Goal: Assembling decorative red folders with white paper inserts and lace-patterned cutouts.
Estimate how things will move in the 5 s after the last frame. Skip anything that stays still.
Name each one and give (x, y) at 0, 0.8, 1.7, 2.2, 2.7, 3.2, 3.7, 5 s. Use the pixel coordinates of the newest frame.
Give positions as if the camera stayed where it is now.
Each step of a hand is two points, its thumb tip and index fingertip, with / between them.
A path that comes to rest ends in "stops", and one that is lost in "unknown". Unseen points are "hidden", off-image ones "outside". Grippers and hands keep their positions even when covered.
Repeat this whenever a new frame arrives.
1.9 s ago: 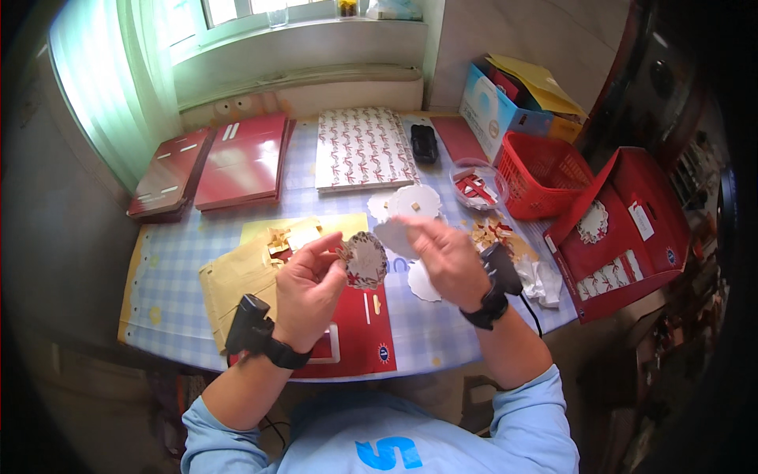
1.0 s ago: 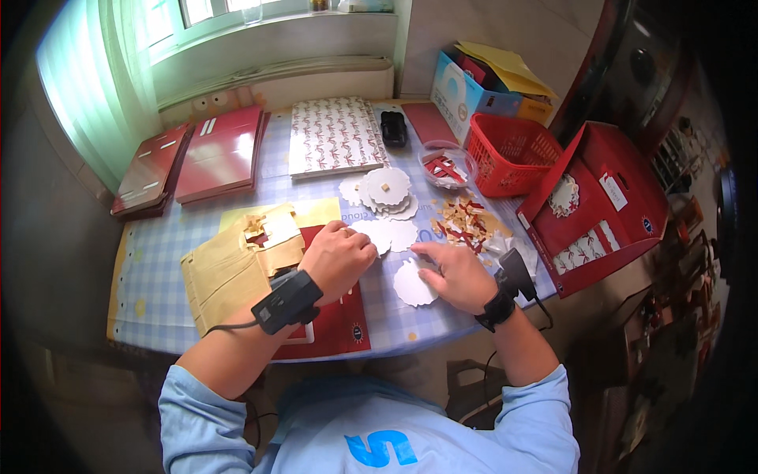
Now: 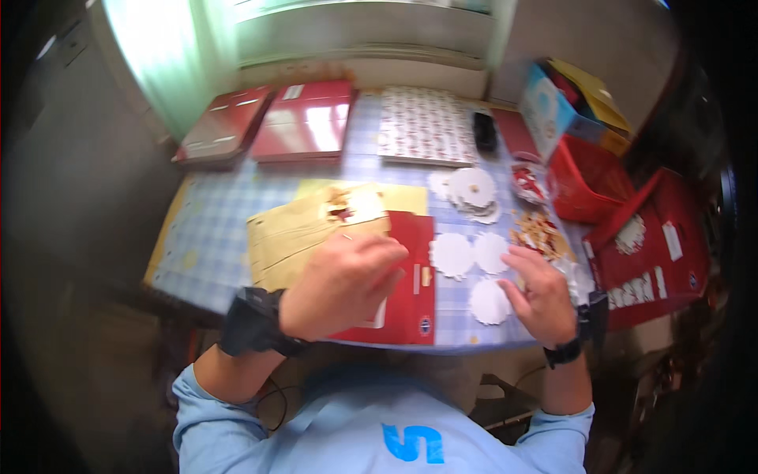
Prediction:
torn tan adhesive sheet: (308, 237) (285, 243) (318, 292) (324, 292) (336, 294) (348, 311) (343, 307) (308, 284)
left hand: (387, 274)/(394, 252) (230, 263)/(243, 254) (271, 265)/(294, 260) (274, 269)/(289, 270) (290, 280)/(305, 278) (295, 274)/(312, 279) (283, 268)/(297, 277) (210, 253)/(219, 265)
right hand: (498, 285)/(500, 259) (335, 280)/(321, 265) (310, 280)/(301, 266) (306, 287)/(293, 270) (322, 295)/(298, 273) (317, 293)/(303, 278) (353, 281)/(341, 272) (477, 284)/(467, 275)

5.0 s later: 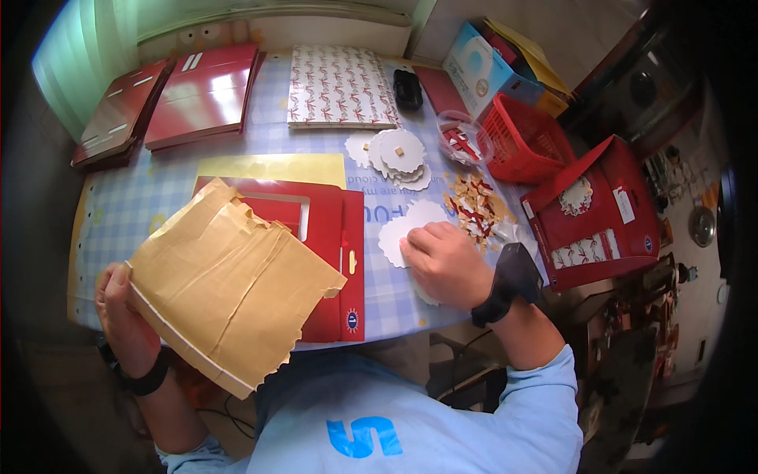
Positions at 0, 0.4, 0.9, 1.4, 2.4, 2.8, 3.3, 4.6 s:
white scalloped paper cutout: (398, 241) (398, 241) (398, 242) (392, 152) (401, 156) stops
torn tan adhesive sheet: (231, 284) (239, 288) (244, 286) (255, 283) (282, 284) (288, 301) (299, 311) (273, 283)
left hand: (118, 269)/(130, 281) (123, 272)/(136, 286) (129, 279)/(144, 291) (156, 279)/(169, 290) (241, 302)/(248, 281) (245, 305)/(253, 283) (250, 306)/(260, 289) (170, 289)/(178, 280)
right hand: (420, 258)/(409, 249) (424, 245)/(422, 228) (402, 246)/(408, 212) (411, 154)/(421, 129) (273, 297)/(249, 278) (275, 304)/(245, 284) (269, 296)/(255, 284) (429, 222)/(428, 219)

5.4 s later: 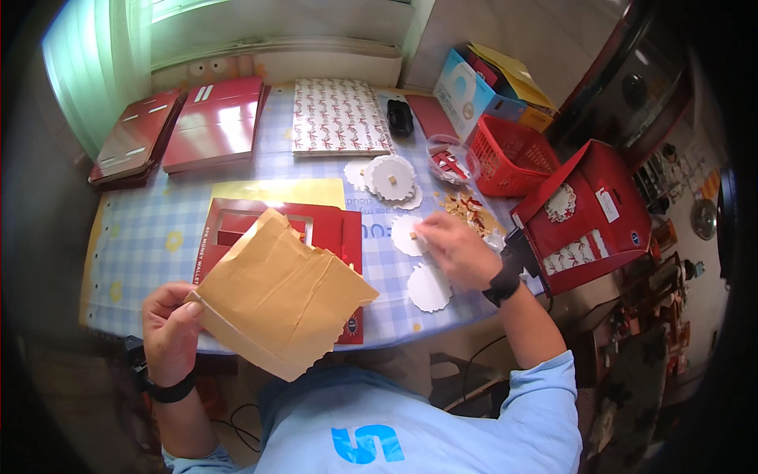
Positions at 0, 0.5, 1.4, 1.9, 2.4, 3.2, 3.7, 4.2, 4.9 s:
white scalloped paper cutout: (429, 288) (429, 288) (429, 288) (429, 288) (429, 288) (429, 288) (429, 288) (432, 290) (411, 243)
torn tan adhesive sheet: (281, 294) (316, 281) (317, 274) (317, 282) (326, 278) (286, 286) (285, 286) (238, 298) (162, 273)
left hand: (190, 307)/(198, 295) (267, 312)/(269, 293) (273, 299)/(274, 283) (276, 301)/(276, 288) (262, 301)/(263, 290) (193, 299)/(197, 291) (192, 299)/(193, 289) (137, 295)/(142, 285) (90, 262)/(96, 244)
right hand: (431, 246)/(420, 227) (303, 316)/(286, 304) (286, 302)/(275, 283) (286, 289)/(282, 278) (349, 247)/(341, 244) (445, 298)/(442, 290) (444, 312)/(434, 294) (432, 303)/(446, 265) (415, 250)/(423, 215)

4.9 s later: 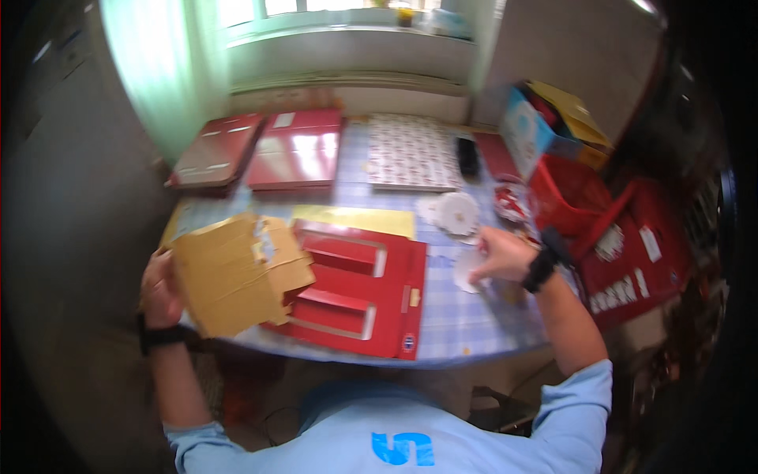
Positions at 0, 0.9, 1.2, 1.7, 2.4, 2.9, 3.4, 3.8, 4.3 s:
white scalloped paper cutout: (469, 267) (458, 213) stops
white scalloped paper cutout: (469, 274) (474, 226) stops
torn tan adhesive sheet: (237, 275) (203, 251) (207, 254) (207, 254) (203, 250) (210, 249) stops
red folder with two windows: (347, 289) (347, 289) (347, 289) (361, 283) (350, 292) (347, 294) (360, 301) (348, 308) (352, 307)
left hand: (165, 255)/(174, 240) (161, 261)/(147, 256) (168, 261)/(144, 239) (301, 290)/(299, 269) (241, 252)/(233, 239) (293, 306)/(285, 263) (328, 318)/(322, 280) (339, 315)/(338, 275) (338, 310)/(336, 273)
right hand: (472, 281)/(483, 249) (484, 227)/(493, 197) (461, 242)/(469, 210) (421, 277)/(430, 269) (425, 259)/(429, 253) (428, 254)/(428, 257) (412, 265)/(418, 247) (397, 275)/(403, 249) (384, 266)/(380, 262)

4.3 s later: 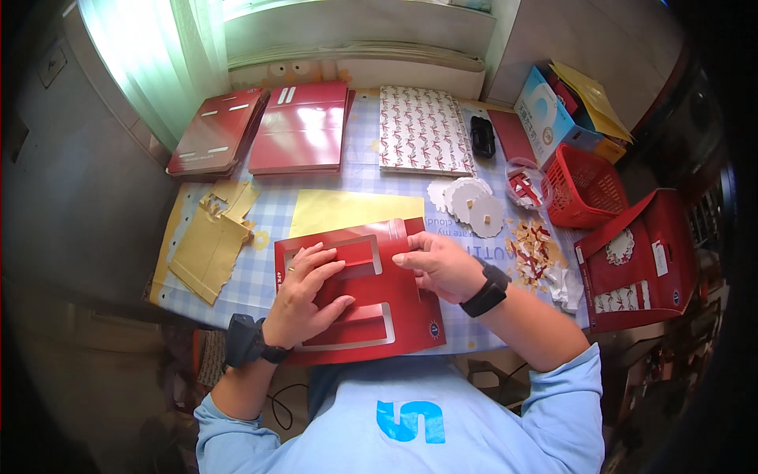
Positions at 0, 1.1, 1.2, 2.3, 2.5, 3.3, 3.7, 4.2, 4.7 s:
red folder with two windows: (359, 292) (371, 321) (372, 321) (388, 311) (387, 309) (378, 301) stops
left hand: (346, 301)/(343, 265) (367, 365)/(360, 306) (366, 373)/(358, 310) (375, 357)/(367, 310) (381, 354)/(373, 307) (370, 350)/(355, 305) (374, 338)/(363, 279) (363, 336)/(354, 283) (365, 333)/(360, 287)
right hand: (393, 258)/(388, 252) (401, 308)/(386, 289) (399, 310)/(384, 290) (422, 299)/(438, 245) (391, 320)/(399, 302) (391, 307)/(402, 307) (395, 317)/(388, 280) (393, 330)/(381, 285) (432, 309)/(435, 277)

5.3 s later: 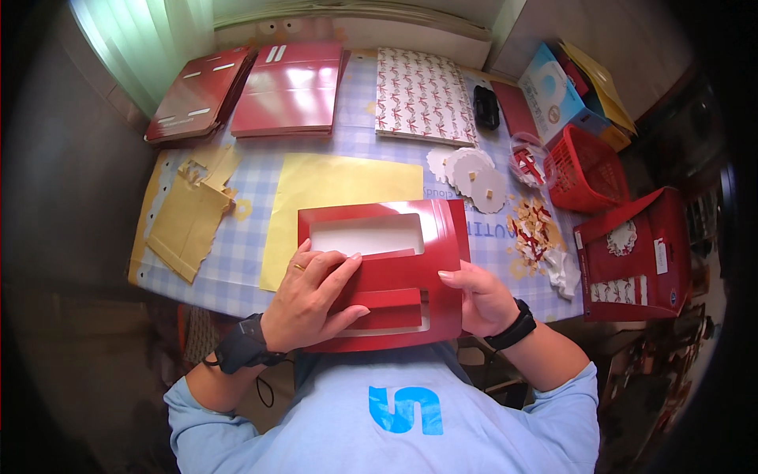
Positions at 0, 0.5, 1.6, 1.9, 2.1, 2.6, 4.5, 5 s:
red folder with two windows: (379, 275) (376, 278) (381, 265) (384, 261) (379, 257) (380, 249) (377, 259) (386, 254)
left hand: (361, 313)/(358, 261) (359, 304)/(361, 260) (328, 286)/(351, 251) (336, 276)/(355, 249) (327, 279)/(355, 244) (332, 270)/(354, 226) (338, 283)/(370, 250) (346, 274)/(371, 240)
right hand: (442, 275)/(418, 259) (432, 278)/(406, 263) (396, 273)/(375, 240) (390, 273)/(377, 239) (373, 270)/(364, 236) (367, 261)/(361, 223) (424, 262)/(417, 222) (467, 237)/(459, 223)

